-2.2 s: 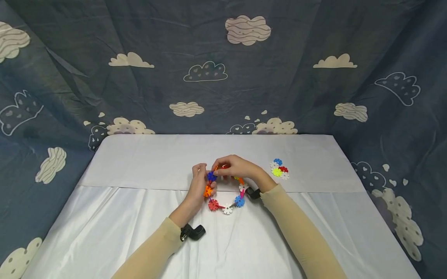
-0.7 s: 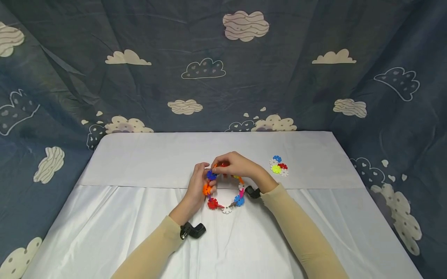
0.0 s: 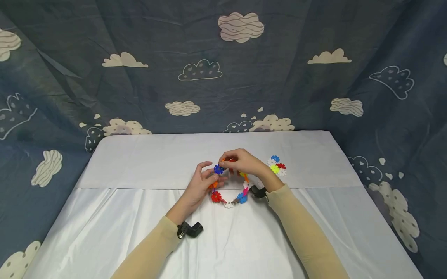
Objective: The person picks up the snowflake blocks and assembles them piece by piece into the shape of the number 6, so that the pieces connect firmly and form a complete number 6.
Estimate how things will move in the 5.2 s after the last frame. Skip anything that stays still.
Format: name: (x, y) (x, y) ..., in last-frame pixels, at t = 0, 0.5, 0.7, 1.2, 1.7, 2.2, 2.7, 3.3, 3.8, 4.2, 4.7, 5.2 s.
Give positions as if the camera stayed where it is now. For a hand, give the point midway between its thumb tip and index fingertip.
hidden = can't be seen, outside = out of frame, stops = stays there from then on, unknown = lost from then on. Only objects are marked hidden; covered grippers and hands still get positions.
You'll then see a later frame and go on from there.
multicolored snowflake block ring assembly: (230, 183) (230, 183) (230, 182) (226, 181) (223, 183) (226, 184) (224, 189) (228, 190) (229, 192) (227, 193) (226, 190) (221, 170)
left hand: (221, 168) (221, 167) (221, 167) (218, 166) (217, 166) (221, 168) (224, 170) (222, 171) (224, 172) (224, 172) (223, 170) (221, 152)
right hand: (226, 165) (228, 161) (227, 160) (227, 160) (224, 163) (224, 165) (223, 163) (235, 169) (232, 174) (232, 173) (234, 173) (231, 156)

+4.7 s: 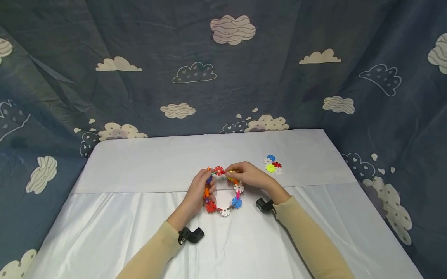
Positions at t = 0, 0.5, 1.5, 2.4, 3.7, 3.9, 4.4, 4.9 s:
multicolored snowflake block ring assembly: (223, 191) (218, 171) (218, 176) stops
yellow snowflake block: (270, 167) (270, 167) (270, 167) (270, 167) (264, 159) (256, 154) (209, 150) (208, 151)
left hand: (220, 170) (217, 153) (212, 158) stops
right hand: (231, 173) (227, 157) (256, 149) (278, 160) (269, 160) (261, 154) (218, 149) (216, 150)

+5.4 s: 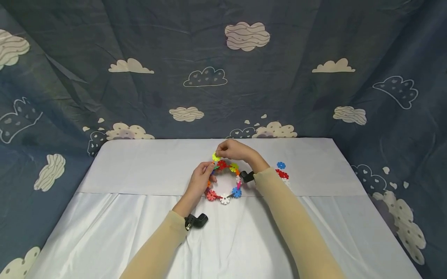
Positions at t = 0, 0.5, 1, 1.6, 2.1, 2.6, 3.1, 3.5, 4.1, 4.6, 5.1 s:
white snowflake block: (265, 190) (265, 190) (265, 190) (265, 190) (265, 190) (258, 173) (220, 152) (219, 153) stops
right hand: (224, 156) (222, 156) (220, 158) (250, 158) (267, 188) (263, 174) (227, 150) (225, 152) (225, 153) (225, 155) (222, 152)

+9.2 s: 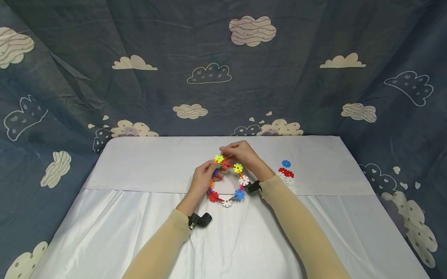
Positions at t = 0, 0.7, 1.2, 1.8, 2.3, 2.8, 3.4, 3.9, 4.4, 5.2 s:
yellow snowflake block: (219, 159) (219, 160) (221, 159) (220, 160) (220, 160) (220, 160) (221, 160) (220, 161) (220, 162) (215, 168)
white snowflake block: (222, 152) (223, 154) (223, 152) (223, 154) (222, 154) (223, 153) (223, 153) (222, 154) (221, 156) (217, 160)

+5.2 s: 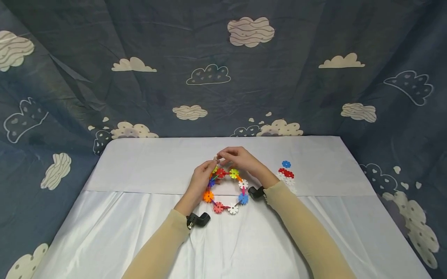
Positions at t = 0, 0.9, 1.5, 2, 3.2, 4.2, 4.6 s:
light blue snowflake block: (286, 164) (286, 164) (287, 164) (239, 150) (217, 155) stops
right hand: (226, 155) (295, 158) (292, 161) (246, 146) (223, 151) stops

